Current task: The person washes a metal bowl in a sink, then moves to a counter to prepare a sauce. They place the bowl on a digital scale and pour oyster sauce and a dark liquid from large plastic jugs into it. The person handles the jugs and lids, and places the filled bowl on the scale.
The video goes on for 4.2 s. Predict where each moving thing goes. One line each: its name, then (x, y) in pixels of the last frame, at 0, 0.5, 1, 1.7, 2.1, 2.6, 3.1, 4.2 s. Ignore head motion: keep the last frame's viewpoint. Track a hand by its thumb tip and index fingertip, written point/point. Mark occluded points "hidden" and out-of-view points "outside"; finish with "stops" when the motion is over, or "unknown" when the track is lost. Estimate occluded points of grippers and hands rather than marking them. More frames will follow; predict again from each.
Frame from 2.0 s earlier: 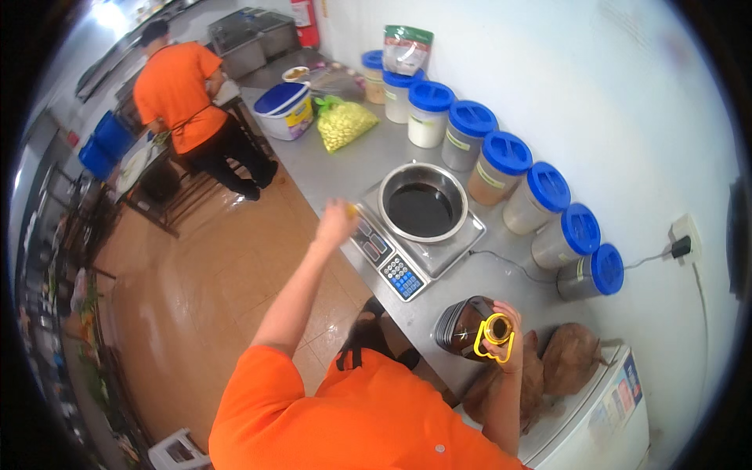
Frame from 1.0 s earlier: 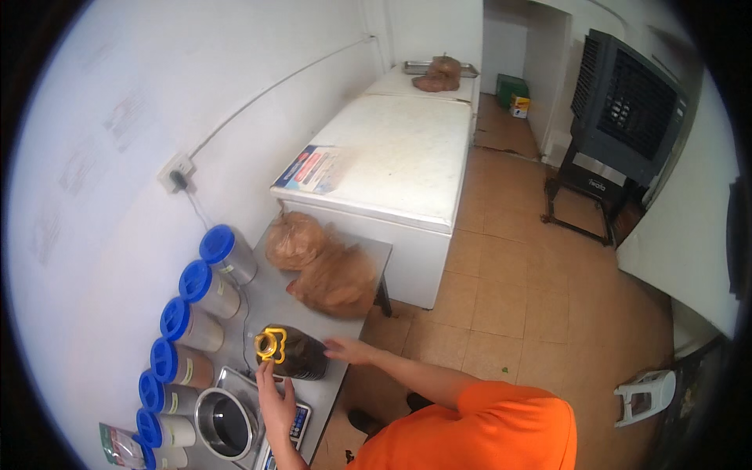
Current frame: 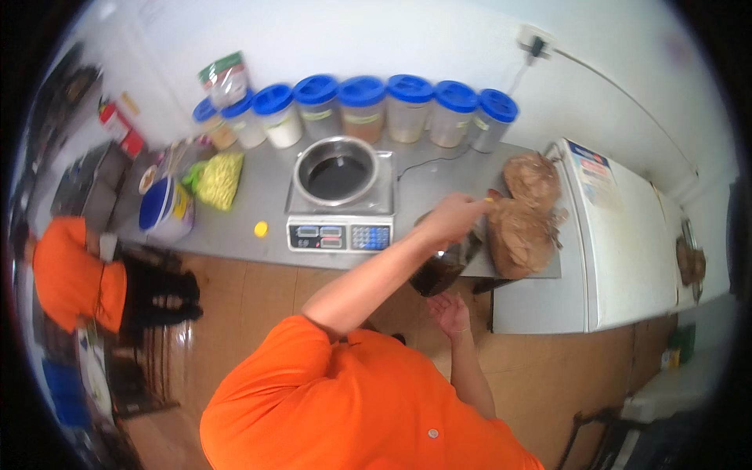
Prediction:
large plastic jug of dark liquid with yellow handle: (448, 256) (420, 236) (418, 222) (428, 222) stops
left hand: (488, 207)/(485, 218) (411, 168)/(397, 185) (401, 184)/(380, 181) (403, 182)/(384, 182) (405, 178)/(386, 179) stops
right hand: (458, 291)/(442, 288) (441, 256)/(421, 245) (466, 234)/(450, 223) (481, 239)/(466, 231) (478, 236)/(464, 228) (473, 234)/(459, 225) (477, 232)/(463, 225) (473, 224)/(457, 217)

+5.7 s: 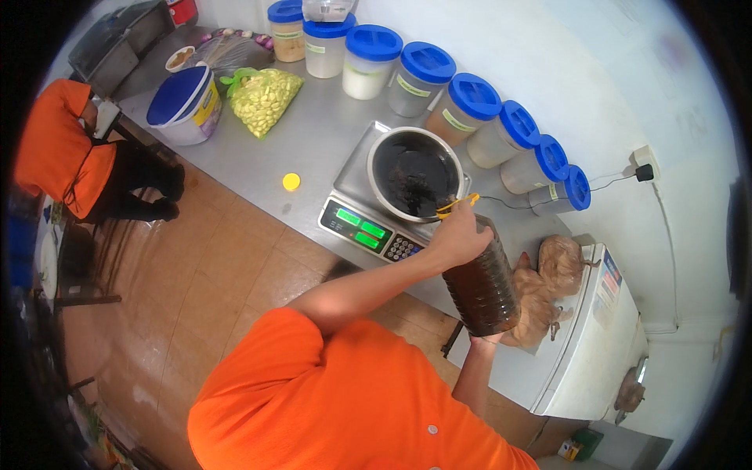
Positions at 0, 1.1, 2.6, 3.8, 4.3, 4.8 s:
left hand: (488, 229)/(468, 217) (490, 231)/(470, 219) (492, 233)/(472, 222) (489, 231)/(468, 204) (520, 235)/(503, 223) (528, 319)/(524, 301)
right hand: (510, 300)/(497, 285) (509, 300)/(497, 285) (515, 300)/(502, 283) (511, 298)/(498, 283) (480, 291)/(463, 279) (486, 313)/(495, 304)

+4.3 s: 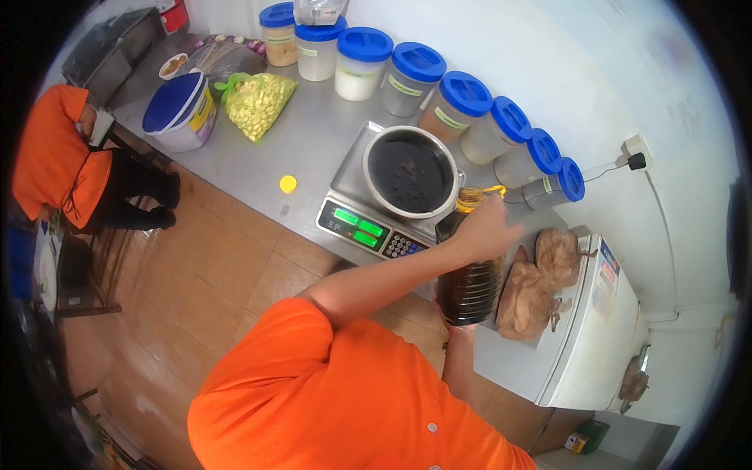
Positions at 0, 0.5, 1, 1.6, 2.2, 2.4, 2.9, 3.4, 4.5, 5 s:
large plastic jug of dark liquid with yellow handle: (469, 266) (474, 267) (477, 259) (480, 247) (488, 229) (518, 226) (509, 194) stops
yellow jug cap: (288, 184) (288, 184) (290, 180) (386, 122) (535, 224) (561, 219) (543, 172) stops
left hand: (519, 227)/(501, 217) (529, 311)/(524, 294) (289, 194)/(284, 178) (396, 150)/(387, 128) (530, 219)/(546, 220) (554, 212)/(566, 209) (510, 360)/(508, 359) (500, 424)/(500, 416) (558, 434)/(554, 433) (572, 425)/(569, 424)
right hand: (480, 285)/(463, 274) (487, 308)/(496, 299) (488, 261)/(518, 251) (493, 246)/(528, 244) (512, 217)/(542, 223) (536, 218)/(560, 222) (491, 418)/(491, 415) (503, 462)/(502, 460) (564, 459)/(561, 458) (598, 438)/(598, 438)

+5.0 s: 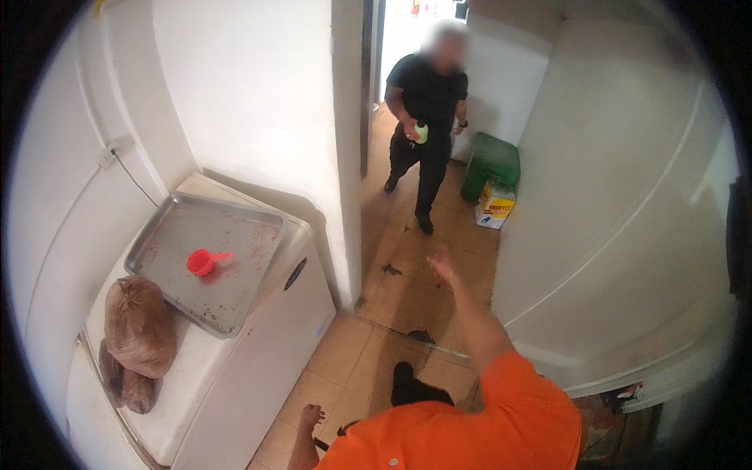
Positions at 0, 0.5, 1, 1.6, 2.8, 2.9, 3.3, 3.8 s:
light green bottle with black cap: (419, 133) (419, 133) (394, 261) hidden hidden hidden hidden hidden
left hand: (324, 402)/(326, 406) (362, 403)/(364, 407) (348, 438)/(349, 441) outside unknown
right hand: (432, 257)/(442, 246) (434, 195)/(446, 171) (411, 287)/(409, 268) unknown

